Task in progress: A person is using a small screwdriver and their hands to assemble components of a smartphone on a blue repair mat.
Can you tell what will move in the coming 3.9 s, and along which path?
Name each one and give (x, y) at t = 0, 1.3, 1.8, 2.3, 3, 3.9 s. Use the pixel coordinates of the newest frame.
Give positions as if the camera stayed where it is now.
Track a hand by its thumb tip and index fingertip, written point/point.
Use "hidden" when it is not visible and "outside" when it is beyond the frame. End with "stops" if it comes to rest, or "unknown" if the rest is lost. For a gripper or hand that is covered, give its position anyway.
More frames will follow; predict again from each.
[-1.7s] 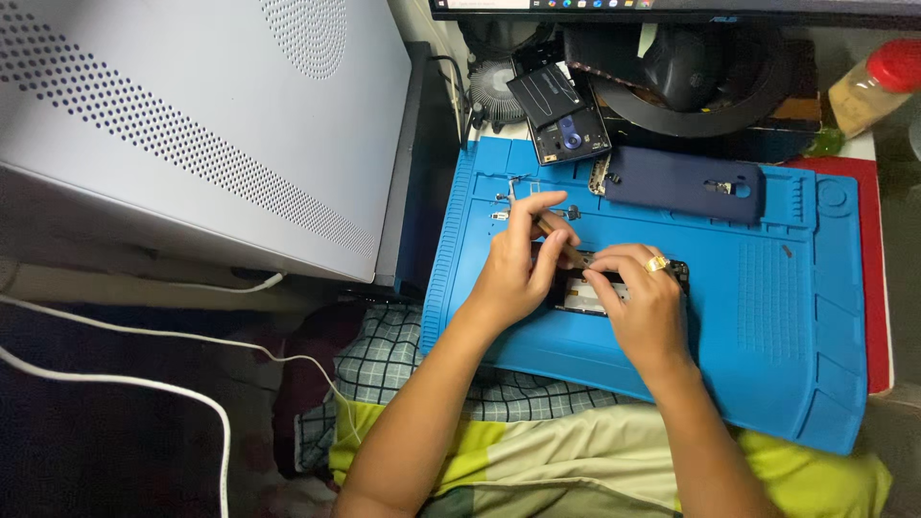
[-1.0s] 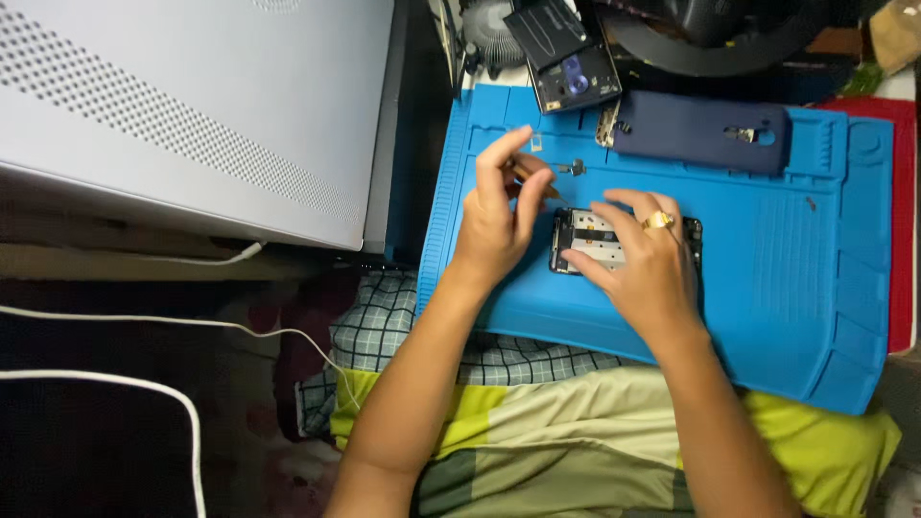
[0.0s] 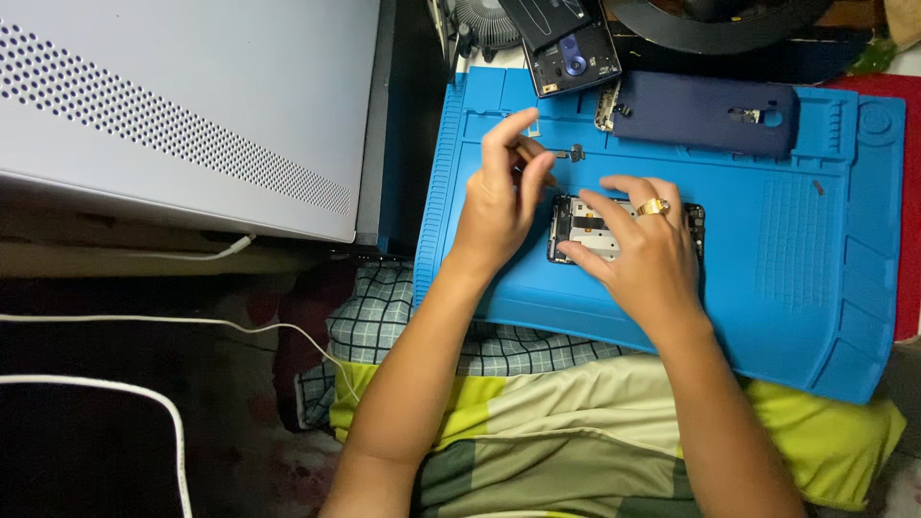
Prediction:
small gold screwdriver: (532, 163) (562, 177) (560, 180) (568, 180) stops
left hand: (546, 156)/(531, 116) (578, 168)/(590, 130) (570, 168)/(587, 135) stops

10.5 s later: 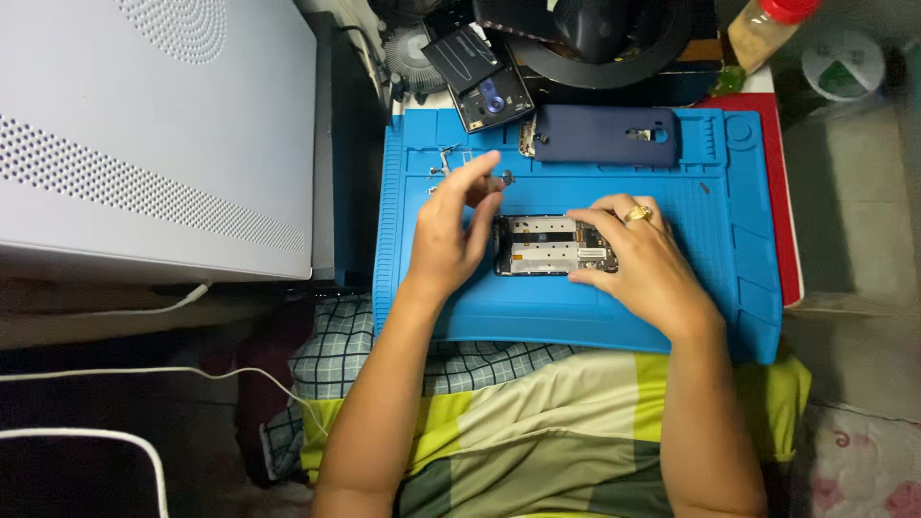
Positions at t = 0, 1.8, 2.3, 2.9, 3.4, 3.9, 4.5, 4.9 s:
opened smartphone with exposed circuit board: (560, 245) (576, 256) (576, 256) (576, 256) (570, 261) (576, 257) (573, 258) (579, 243)
small gold screwdriver: (497, 187) (503, 181) (505, 180) (511, 193) (493, 204) (462, 178) (509, 209) (509, 203)
left hand: (495, 192)/(497, 154) (496, 204)/(531, 193) (496, 207)/(529, 194) (511, 221)/(530, 207) (503, 225)/(523, 204) (476, 200)/(497, 190) (529, 242)/(534, 224) (526, 232)/(529, 235)
right hand: (574, 280)/(573, 218) (304, 374)/(363, 339) unknown

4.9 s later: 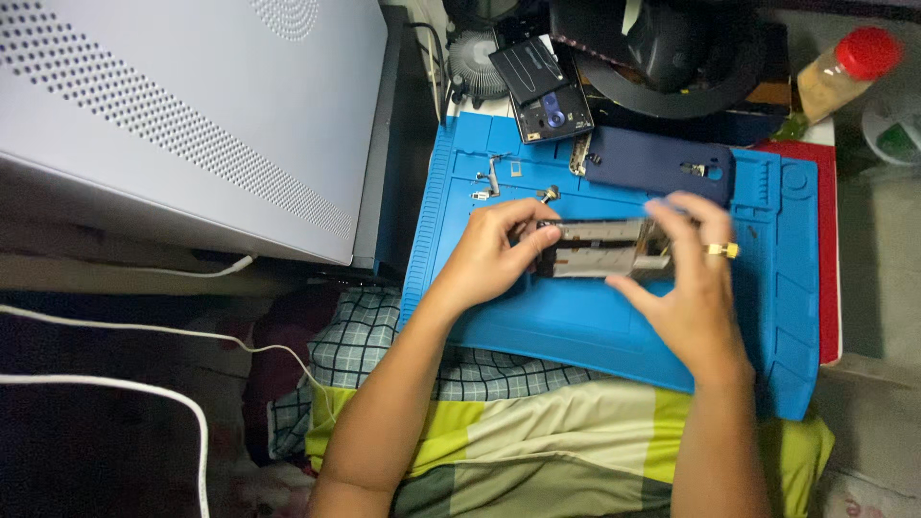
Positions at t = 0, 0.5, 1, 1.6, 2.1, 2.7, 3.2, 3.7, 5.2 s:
opened smartphone with exposed circuit board: (607, 249) (684, 250) (673, 265) (621, 265) (621, 263) (602, 268) stops
small gold screwdriver: (544, 200) (600, 253) (491, 168) (444, 161) (441, 147) (469, 175) (479, 179) (492, 183) (552, 223)
left hand: (557, 230)/(558, 234) (611, 285)/(611, 271) (492, 201)/(529, 184) (465, 183)/(473, 169) (455, 173)/(471, 158) (459, 162)/(441, 123) (478, 167)/(468, 153) (491, 170)/(482, 152) (545, 208)/(548, 185)
right hand: (614, 279)/(655, 206) (703, 246)/(743, 202) (629, 284)/(696, 204) (588, 298)/(593, 230) (589, 301)/(588, 237) (568, 299)/(566, 245) (562, 294)/(559, 249) (574, 253)/(579, 235) (582, 246)/(589, 249)

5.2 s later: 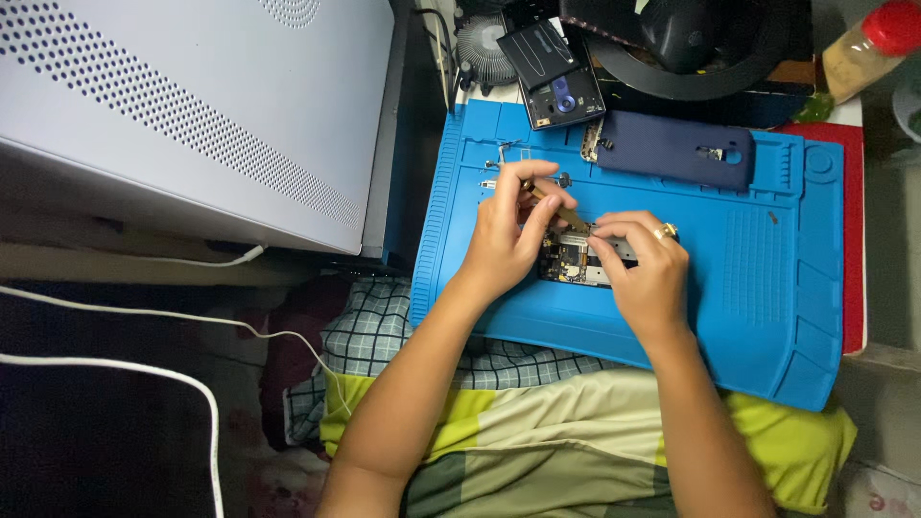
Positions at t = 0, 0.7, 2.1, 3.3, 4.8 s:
small gold screwdriver: (560, 210) (568, 216) (551, 190) (573, 200) (575, 203)
left hand: (552, 195)/(555, 171) (572, 216)/(573, 177) (564, 199)/(556, 149) (584, 198)/(600, 171) (584, 203)/(602, 166)
right hand: (591, 233)/(598, 237) (593, 233)/(601, 239) (571, 245)/(580, 228) stops

